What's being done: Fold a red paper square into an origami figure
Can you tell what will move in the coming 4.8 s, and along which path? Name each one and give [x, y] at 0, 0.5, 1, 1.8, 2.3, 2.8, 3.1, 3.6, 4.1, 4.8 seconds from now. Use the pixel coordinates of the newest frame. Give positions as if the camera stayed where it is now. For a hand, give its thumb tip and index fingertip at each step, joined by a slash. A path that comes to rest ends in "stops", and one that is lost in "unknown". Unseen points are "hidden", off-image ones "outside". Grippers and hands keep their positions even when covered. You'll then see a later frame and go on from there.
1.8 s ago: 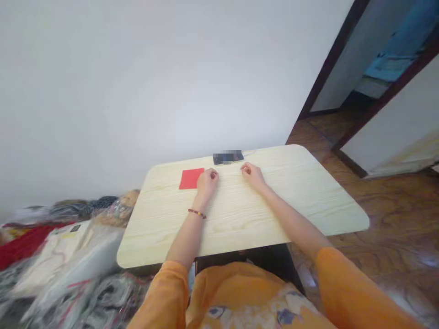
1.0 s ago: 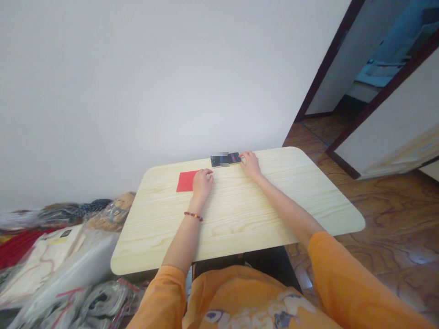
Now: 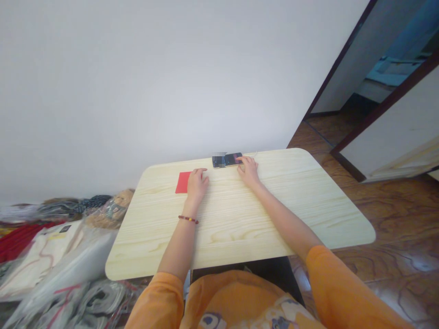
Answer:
red origami paper sheet: [186, 182] [186, 182] [186, 182] [186, 182] [186, 182] [186, 182] [186, 182] [186, 182] [189, 181] [192, 169]
left hand: [206, 177]/[207, 170] [204, 177]/[206, 170] [205, 177]/[208, 172] [207, 175]/[210, 172] [207, 175]/[210, 172] [207, 175]/[210, 172] [207, 176]/[210, 172] [201, 176]/[199, 170] [200, 177]/[193, 172] [194, 166]/[196, 168]
right hand: [239, 167]/[236, 160] [241, 166]/[237, 164] [240, 168]/[236, 166] [232, 169]/[229, 160] [232, 169]/[228, 158] [234, 168]/[231, 159] [232, 167]/[229, 164] [232, 167]/[228, 161] [224, 170]/[221, 167] [224, 172]/[220, 169]

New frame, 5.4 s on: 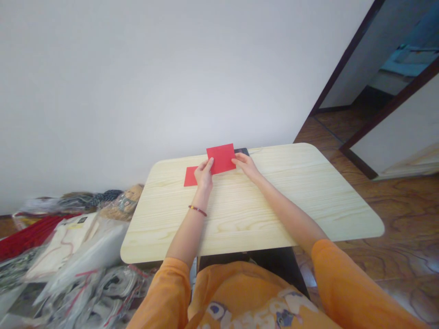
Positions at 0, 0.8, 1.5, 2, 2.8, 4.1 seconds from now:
red origami paper sheet: [221, 159] [235, 164] [240, 169] [244, 167] [247, 164] [242, 171]
left hand: [213, 158]/[211, 159] [234, 166]/[232, 162] [242, 173]/[239, 166] [234, 162]/[240, 164] [241, 166]/[239, 169] [238, 168]/[235, 169]
right hand: [231, 160]/[231, 158] [247, 170]/[237, 164] [245, 178]/[244, 173] [245, 167]/[248, 163] [245, 165]/[244, 162] [239, 169]/[237, 168]

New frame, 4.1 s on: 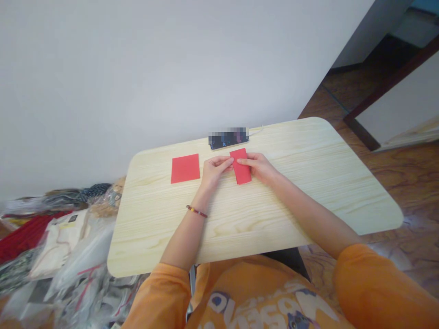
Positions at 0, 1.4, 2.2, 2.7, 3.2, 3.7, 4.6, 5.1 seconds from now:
left hand: [235, 160]/[231, 159] [236, 161]/[233, 160] [235, 163]/[234, 158] [236, 163]/[235, 156] [236, 162]/[234, 155] [235, 162]/[234, 155] [239, 165]/[236, 157] [232, 157]/[217, 157]

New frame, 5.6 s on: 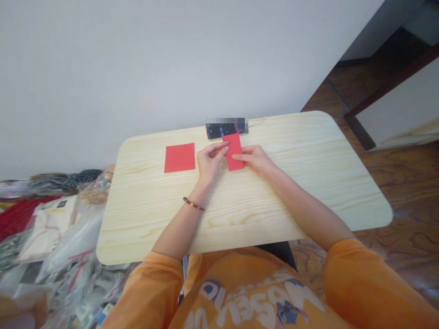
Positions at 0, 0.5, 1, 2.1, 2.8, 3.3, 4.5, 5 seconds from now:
left hand: [229, 148]/[228, 143] [233, 153]/[230, 142] [229, 150]/[227, 140] [229, 151]/[227, 141] [233, 155]/[231, 145] [237, 158]/[235, 148] [236, 155]/[231, 143] [231, 153]/[225, 140]
right hand: [232, 157]/[231, 154] [232, 156]/[231, 153] [231, 159]/[232, 154] [231, 160]/[232, 155] [234, 152]/[236, 150] [236, 149]/[234, 145] [234, 151]/[234, 149] [233, 149]/[235, 151]

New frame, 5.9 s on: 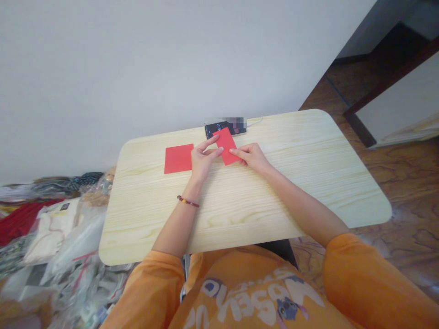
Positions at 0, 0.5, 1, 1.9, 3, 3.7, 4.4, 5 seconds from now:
red origami paper sheet: [227, 146] [229, 148] [225, 145] [238, 155] [236, 152] [229, 151] [228, 157] [214, 148]
left hand: [224, 148]/[218, 135] [228, 150]/[220, 137] [223, 147]/[215, 135] [234, 156]/[230, 143] [233, 153]/[226, 141] [229, 150]/[210, 131] [229, 147]/[222, 138] [210, 139]/[202, 132]
right hand: [227, 150]/[239, 162] [232, 142]/[239, 157] [231, 145]/[241, 159] [237, 138]/[243, 148] [236, 139]/[239, 149] [231, 145]/[240, 153] [232, 150]/[236, 153] [236, 145]/[240, 147]

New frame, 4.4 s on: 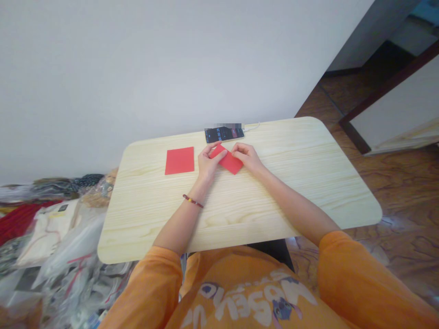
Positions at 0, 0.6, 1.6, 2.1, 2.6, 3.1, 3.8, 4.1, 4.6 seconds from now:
red origami paper sheet: [227, 160] [213, 152] [228, 158] [230, 155] [228, 158] [225, 157] [228, 158] stops
left hand: [227, 151]/[221, 142] [210, 142]/[202, 137] [219, 155]/[218, 149] [221, 149]/[215, 140] [223, 152]/[218, 145] [226, 152]/[220, 146] [227, 151]/[222, 147] [229, 152]/[225, 150] [229, 152]/[225, 150]

